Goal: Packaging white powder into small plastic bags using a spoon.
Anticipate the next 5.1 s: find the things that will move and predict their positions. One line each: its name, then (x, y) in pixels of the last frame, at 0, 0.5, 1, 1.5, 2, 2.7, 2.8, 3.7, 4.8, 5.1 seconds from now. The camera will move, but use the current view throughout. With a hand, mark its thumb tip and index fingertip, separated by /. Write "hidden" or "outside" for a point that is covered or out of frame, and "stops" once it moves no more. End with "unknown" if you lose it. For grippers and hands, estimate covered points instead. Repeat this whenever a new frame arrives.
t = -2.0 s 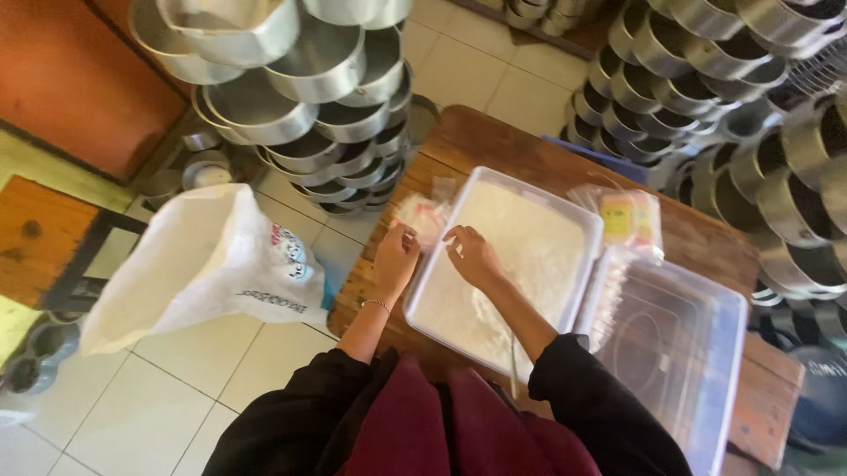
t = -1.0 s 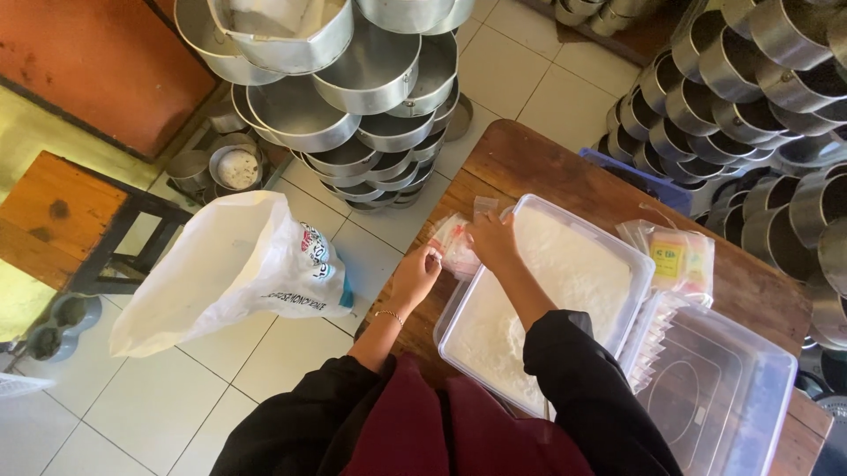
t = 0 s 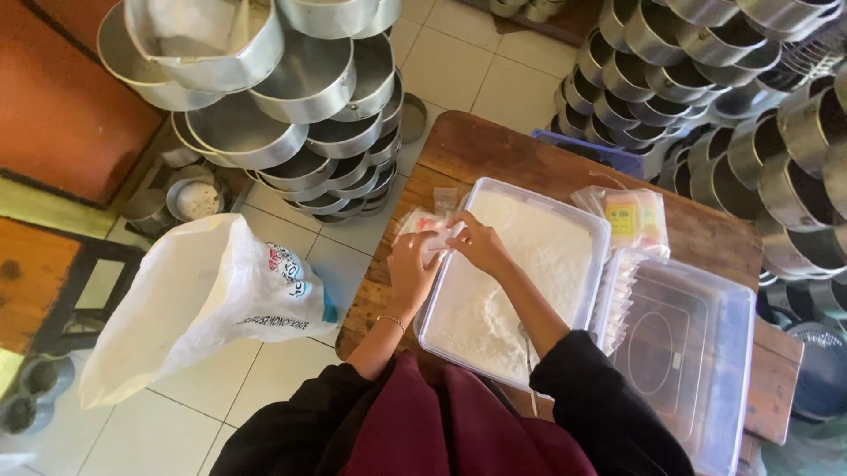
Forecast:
small clear plastic bag: (441, 235) (489, 272) (518, 300) (524, 305) (523, 313) (517, 311) (516, 310) (512, 303) (518, 293) (517, 291)
left hand: (444, 255)/(436, 234) (491, 277)/(485, 277) (531, 305)/(520, 303) (525, 311)/(524, 306) (528, 318)/(521, 316) (520, 319)/(514, 319) (519, 317)/(513, 317) (506, 305)/(506, 308) (518, 302)/(519, 300) (519, 300)/(520, 292)
right hand: (450, 246)/(450, 227) (505, 264)/(506, 257) (518, 299)/(524, 296) (532, 310)/(532, 305) (533, 318)/(530, 309) (523, 318)/(524, 323) (521, 318)/(522, 323) (518, 314)/(522, 318) (527, 299)/(529, 302) (527, 299)/(528, 298)

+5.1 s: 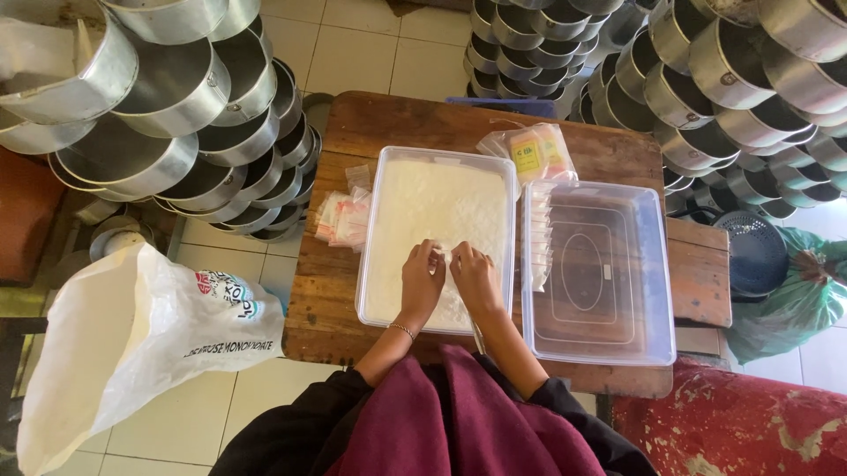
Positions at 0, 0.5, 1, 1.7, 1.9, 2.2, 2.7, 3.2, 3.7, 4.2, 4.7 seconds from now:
metal spoon: (476, 335) (476, 335) (468, 301) (482, 286) (482, 284) (470, 273) (476, 267) (478, 266) (471, 255) (462, 240) (447, 236)
small clear plastic bag: (443, 251) (445, 251) (425, 251) (411, 252) (409, 253) (409, 254) (403, 250) (407, 250) (416, 249) (430, 244) (440, 245)
left hand: (443, 257)/(442, 250) (444, 259)/(440, 259) (430, 253)/(428, 252) (417, 254)/(413, 254) (416, 255)/(412, 255) (416, 256)/(412, 256) (410, 251)/(405, 252) (415, 253)/(410, 254) (423, 249)/(417, 251) (438, 242)/(432, 249) (446, 247)/(441, 252)
right hand: (457, 258)/(458, 257) (454, 259)/(453, 253) (474, 332)/(479, 319) (483, 300)/(482, 292) (504, 291)/(487, 290) (491, 277)/(475, 273) (517, 278)/(496, 275) (520, 275)/(497, 273) (515, 252)/(490, 260) (477, 224)/(473, 240) (453, 230)/(462, 232)

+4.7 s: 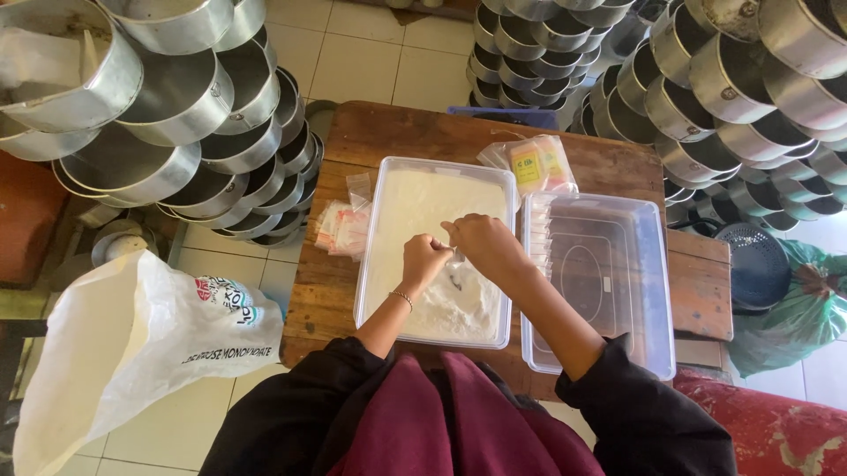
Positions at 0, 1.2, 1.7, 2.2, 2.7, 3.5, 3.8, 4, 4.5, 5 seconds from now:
metal spoon: (454, 246) (471, 273) (473, 276) (478, 278) (475, 278) (481, 271) (484, 258) (484, 252) (469, 248) (476, 242)
small clear plastic bag: (443, 251) (419, 260) (420, 261) (421, 261) (420, 261) (426, 256) (430, 256) (435, 254) (447, 250) (441, 250)
left hand: (449, 253)/(444, 258) (420, 255)/(417, 255) (417, 253)/(414, 255) (420, 255)/(418, 257) (422, 256)/(419, 257) (424, 254)/(423, 256) (433, 252)/(430, 255) (440, 251)/(436, 256) (449, 249)/(446, 250) (445, 246)/(441, 249)
right hand: (457, 237)/(465, 239) (494, 278)/(479, 289) (510, 281)/(487, 286) (523, 280)/(496, 289) (517, 277)/(492, 287) (535, 265)/(508, 282) (528, 242)/(504, 264) (515, 230)/(499, 256) (471, 229)/(476, 245) (485, 231)/(479, 238)

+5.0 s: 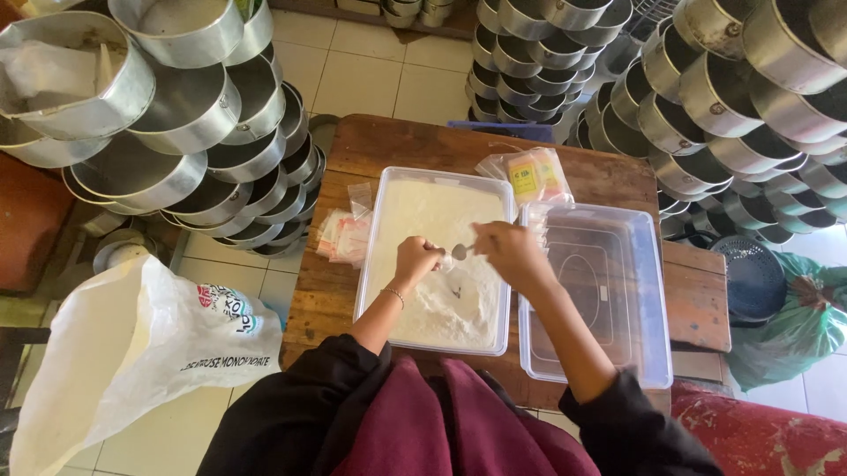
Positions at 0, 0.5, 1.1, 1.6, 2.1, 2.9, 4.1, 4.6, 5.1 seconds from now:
metal spoon: (471, 247) (470, 319) stops
small clear plastic bag: (438, 257) (426, 259) (439, 269) (445, 268) (442, 270) (442, 273) (465, 287) (535, 295) (541, 313)
left hand: (443, 253)/(438, 256) (427, 250)/(423, 257) (439, 261)/(435, 263) (441, 264)/(451, 257) (440, 256)/(445, 258) (441, 258)/(441, 259) (460, 273)/(462, 274) (524, 291)/(525, 287) (528, 301)/(528, 301)
right hand: (480, 236)/(474, 243) (488, 341)/(484, 338) (452, 273)/(453, 273) (459, 258)/(459, 256) (451, 259)/(454, 258) (455, 259)/(455, 262) (476, 274)/(477, 275) (546, 293)/(546, 292) (549, 308)/(549, 309)

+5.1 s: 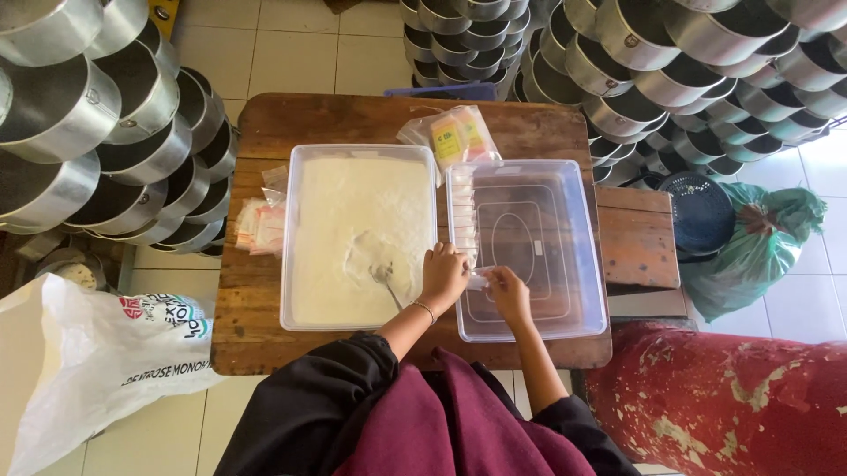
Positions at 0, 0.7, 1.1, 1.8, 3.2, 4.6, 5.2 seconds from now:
small clear plastic bag: (476, 280) (471, 273) (456, 273) stops
small clear plastic bag: hidden hidden hidden hidden (272, 223) (339, 228) (353, 239)
left hand: (464, 269)/(463, 269) (440, 246)/(438, 244) (354, 234)/(351, 231) (258, 253)/(255, 250) (280, 235)/(272, 233) (345, 237)/(337, 232) (349, 243)/(350, 242)
right hand: (484, 274)/(485, 275) (467, 270)/(482, 260) (421, 220)/(432, 215) (283, 239)/(276, 224) (271, 221)/(271, 219) (344, 233)/(354, 222) (347, 248)/(362, 239)

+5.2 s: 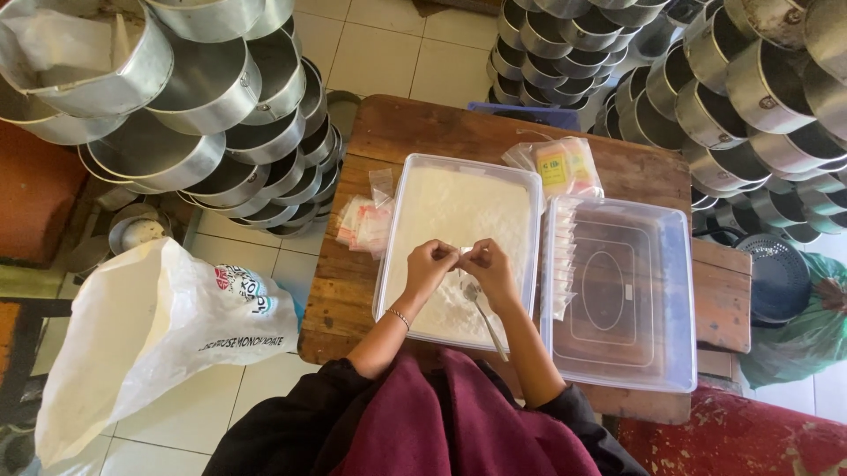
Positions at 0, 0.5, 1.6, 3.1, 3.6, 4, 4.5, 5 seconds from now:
metal spoon: (486, 320) (486, 320) (486, 320) (486, 320) (481, 304) (499, 288) (480, 279) (499, 276)
small clear plastic bag: (462, 253) (460, 256) (457, 261) (460, 256) (438, 255) (429, 254) (424, 246) (423, 244)
left hand: (458, 256)/(457, 254) (458, 265)/(455, 265) (457, 274)/(452, 265) (453, 270)/(452, 272) (437, 256)/(436, 256) (431, 258)/(429, 256) (429, 249)/(426, 245) (428, 248)/(425, 247)
right hand: (456, 260)/(471, 253) (461, 272)/(469, 260) (457, 279)/(465, 273) (473, 267)/(476, 261) (499, 319)/(505, 330) (519, 293)/(515, 284) (502, 281)/(489, 275) (533, 278)/(516, 275)

